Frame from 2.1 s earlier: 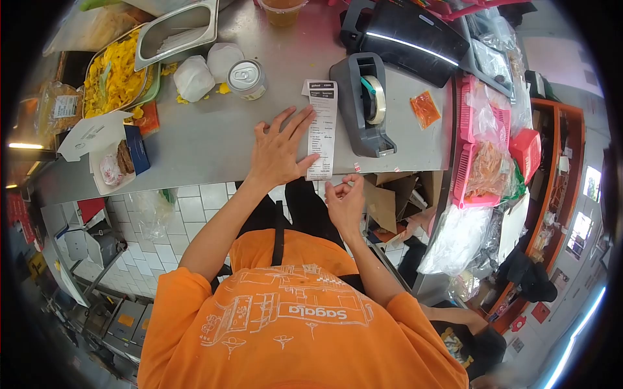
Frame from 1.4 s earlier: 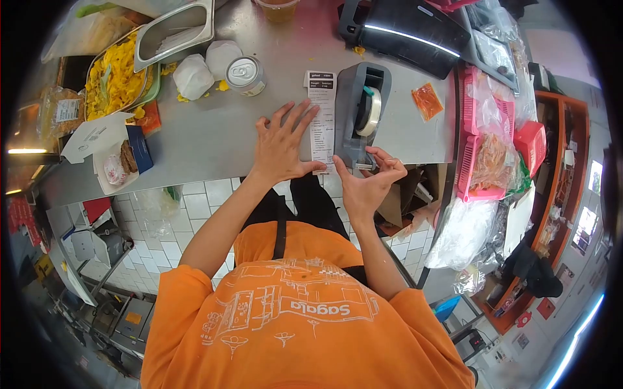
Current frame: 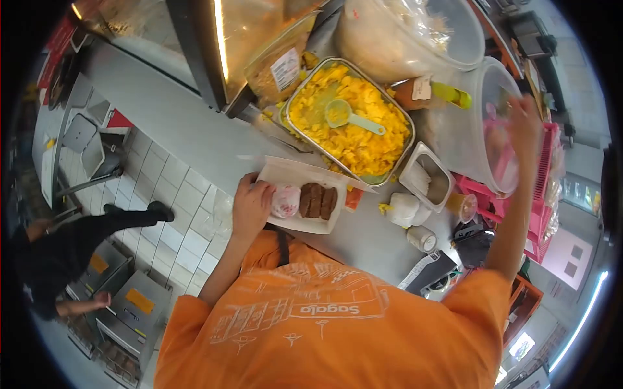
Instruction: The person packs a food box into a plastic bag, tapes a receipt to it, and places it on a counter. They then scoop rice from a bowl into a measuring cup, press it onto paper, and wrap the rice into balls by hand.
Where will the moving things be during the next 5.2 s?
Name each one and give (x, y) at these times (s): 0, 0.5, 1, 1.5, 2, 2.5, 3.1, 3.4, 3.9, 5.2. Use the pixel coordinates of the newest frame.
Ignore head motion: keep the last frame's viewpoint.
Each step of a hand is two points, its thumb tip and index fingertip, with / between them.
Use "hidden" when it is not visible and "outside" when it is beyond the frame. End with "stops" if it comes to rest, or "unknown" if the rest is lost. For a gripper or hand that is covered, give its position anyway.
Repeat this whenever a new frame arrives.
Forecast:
orange and blue Mang Katsu food box: (302, 199) (312, 205) (338, 230) stops
small green seasoning sachet: (506, 102) (323, 198) hidden hidden hidden hidden hidden hidden hidden hidden
left hand: (271, 190)/(270, 182) (281, 200)/(286, 196) (319, 263)/(313, 253) (350, 297)/(354, 292) (359, 303)/(363, 297) (359, 301)/(363, 296) (361, 294)/(364, 287) (363, 295)/(366, 289) (368, 300)/(371, 295) outside
right hand: (510, 109)/(511, 109) (332, 226)/(334, 214) outside outside outside outside outside outside outside outside

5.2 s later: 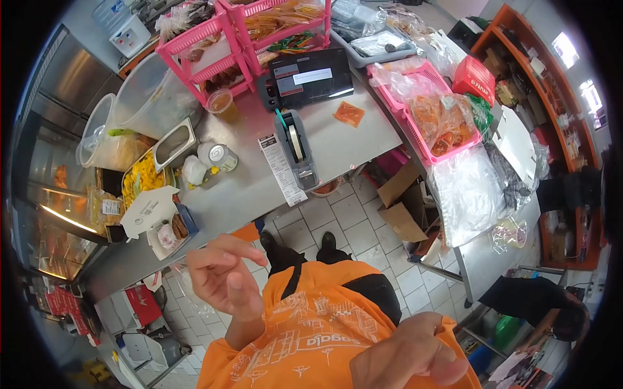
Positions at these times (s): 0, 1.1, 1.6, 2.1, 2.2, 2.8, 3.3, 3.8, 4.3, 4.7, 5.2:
teal pen: (280, 119) (280, 119) (280, 119) (280, 119) (280, 119) (280, 119) (280, 119) (282, 103) (293, 180) (294, 184) (281, 173)
left hand: (238, 283)/(228, 257) (274, 226)/(272, 220) (260, 256)/(260, 254) (249, 295)/(248, 294) (252, 302)/(251, 302) (152, 248)/(150, 243) (156, 239)/(155, 233) (281, 182)/(265, 158) (285, 189)/(266, 159) stops
right hand: (487, 349)/outside (458, 386)/(448, 382) (345, 288)/(342, 284) (387, 261)/(391, 256) (387, 263)/(394, 258) (251, 232)/(257, 229) (272, 176)/(279, 174) (276, 131)/(281, 131) (299, 181)/(298, 175) (303, 189)/(299, 183) (287, 174)/(288, 171)

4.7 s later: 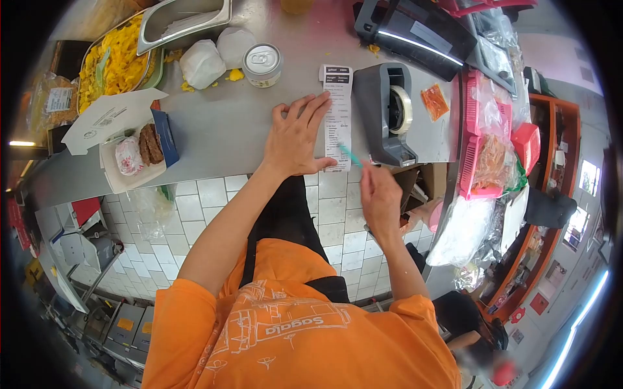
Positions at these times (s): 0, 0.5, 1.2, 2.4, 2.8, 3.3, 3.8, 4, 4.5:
orange and blue Mang Katsu food box: (136, 150) (136, 150) (136, 150) (124, 162) (129, 170) (135, 165) (198, 146) (203, 139) (208, 132)
teal pen: (350, 156) (343, 134) (397, 71) stops
strip of clear tape: hidden hidden hidden hidden hidden hidden (383, 127) (368, 159) (214, 163)
left hand: (333, 162)/(329, 103) (333, 161)/(328, 103) (343, 159)/(330, 95) (101, 191)/(92, 159) (129, 204)/(109, 167) (135, 195)/(129, 168) (205, 178)/(192, 142) (214, 172)/(201, 136) (209, 174)/(192, 131)
right hand: (364, 175)/(363, 165) (358, 148)/(359, 142) (389, 148)/(432, 120) (147, 163)/(130, 129) (148, 196)/(131, 155) (162, 187)/(141, 159) (389, 138)/(385, 143) (380, 163)/(370, 157) (213, 164)/(229, 170)

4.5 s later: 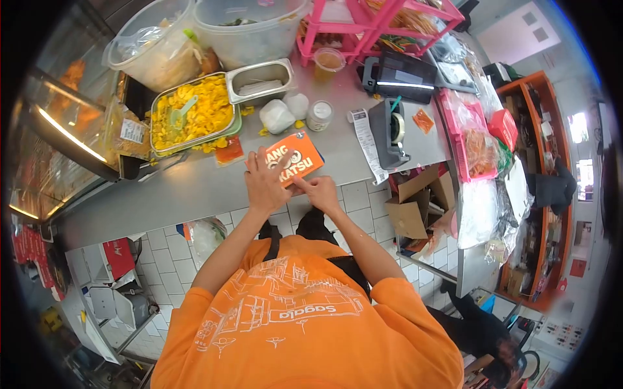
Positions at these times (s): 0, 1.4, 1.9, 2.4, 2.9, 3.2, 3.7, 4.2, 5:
orange and blue Mang Katsu food box: (291, 159) hidden (280, 165) stops
clear plastic carrier bag: hidden (523, 233) (515, 233) (461, 233) (409, 174) (408, 180) (392, 201) (399, 203) (407, 196)
left hand: (299, 184)/(291, 151) (480, 215)/(490, 211) (488, 239)/(494, 233) (369, 226)/(385, 223) (383, 213)/(381, 205) (403, 188)/(391, 176) (382, 206)/(378, 207) (374, 216)/(366, 217) (376, 232)/(380, 238)
right hand: (297, 180)/(305, 188) (533, 255)/(530, 254) (545, 215)/(541, 214) (529, 213)/(519, 213) (448, 123)/(450, 110) (425, 101)/(428, 87) (435, 101)/(436, 88) (426, 205)/(421, 196) (415, 182)/(402, 162)

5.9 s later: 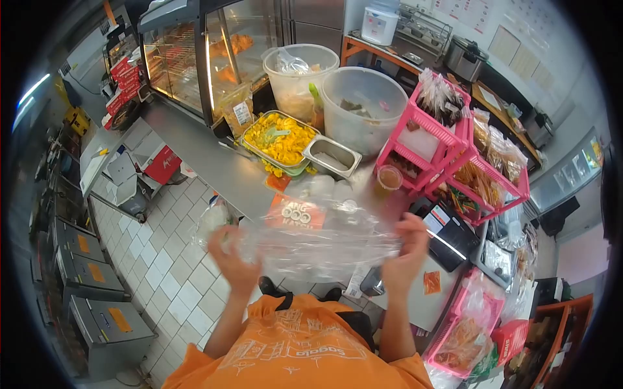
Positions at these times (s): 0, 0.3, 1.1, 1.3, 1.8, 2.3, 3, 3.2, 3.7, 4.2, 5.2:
orange and blue Mang Katsu food box: (296, 215) (296, 215) (290, 215) (276, 205) (262, 137) (272, 204) (283, 205) stops
clear plastic carrier bag: (319, 245) (286, 239) (194, 191) (199, 176) (225, 155) (256, 197) (256, 175) (251, 166) (249, 168) (264, 160) (279, 196)
silver drink can: (343, 193) (343, 193) (343, 193) (343, 193) (343, 193) (345, 199) (349, 207) (345, 186) (271, 198) (274, 208) (274, 208)
left hand: (255, 243)/(243, 232) (204, 231)/(196, 223) (180, 186)/(186, 168) (195, 159)/(196, 147) (194, 223)/(198, 217) (206, 176)/(211, 166) (222, 170)/(237, 141) (226, 166)/(239, 138) (222, 173)/(237, 143) (223, 161)/(232, 143) (229, 155)/(241, 140)
right hand: (380, 238)/(395, 221) (367, 231)/(368, 212) (285, 228)/(285, 189) (262, 202)/(270, 172) (251, 122)/(244, 126) (285, 215)/(305, 218) (348, 218)/(355, 199) (331, 201)/(353, 181) (265, 207)/(280, 186) (299, 191)/(311, 182) (507, 261)/(509, 261)

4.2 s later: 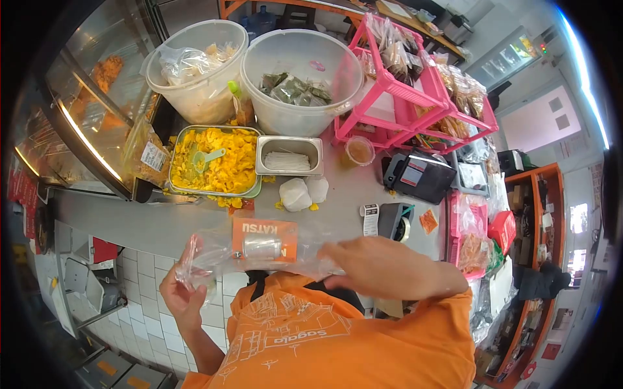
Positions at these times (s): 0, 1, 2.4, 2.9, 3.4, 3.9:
clear plastic carrier bag: (255, 255) (268, 247) (264, 241) (262, 244) (269, 246) (266, 254)
thin clear plastic glove: hidden (463, 207) (490, 213) (514, 233) (516, 238) hidden
left hand: (205, 285)/(188, 244) (198, 262)/(187, 221) (214, 203)/(217, 168) (223, 217)/(227, 188) (211, 247)/(219, 218) (234, 274)/(226, 246)
right hand: (332, 274)/(333, 251) (483, 178)/(483, 177) (503, 214)/(500, 227) (528, 242)/(523, 238) (515, 234)/(519, 231) (226, 248)/(218, 242)

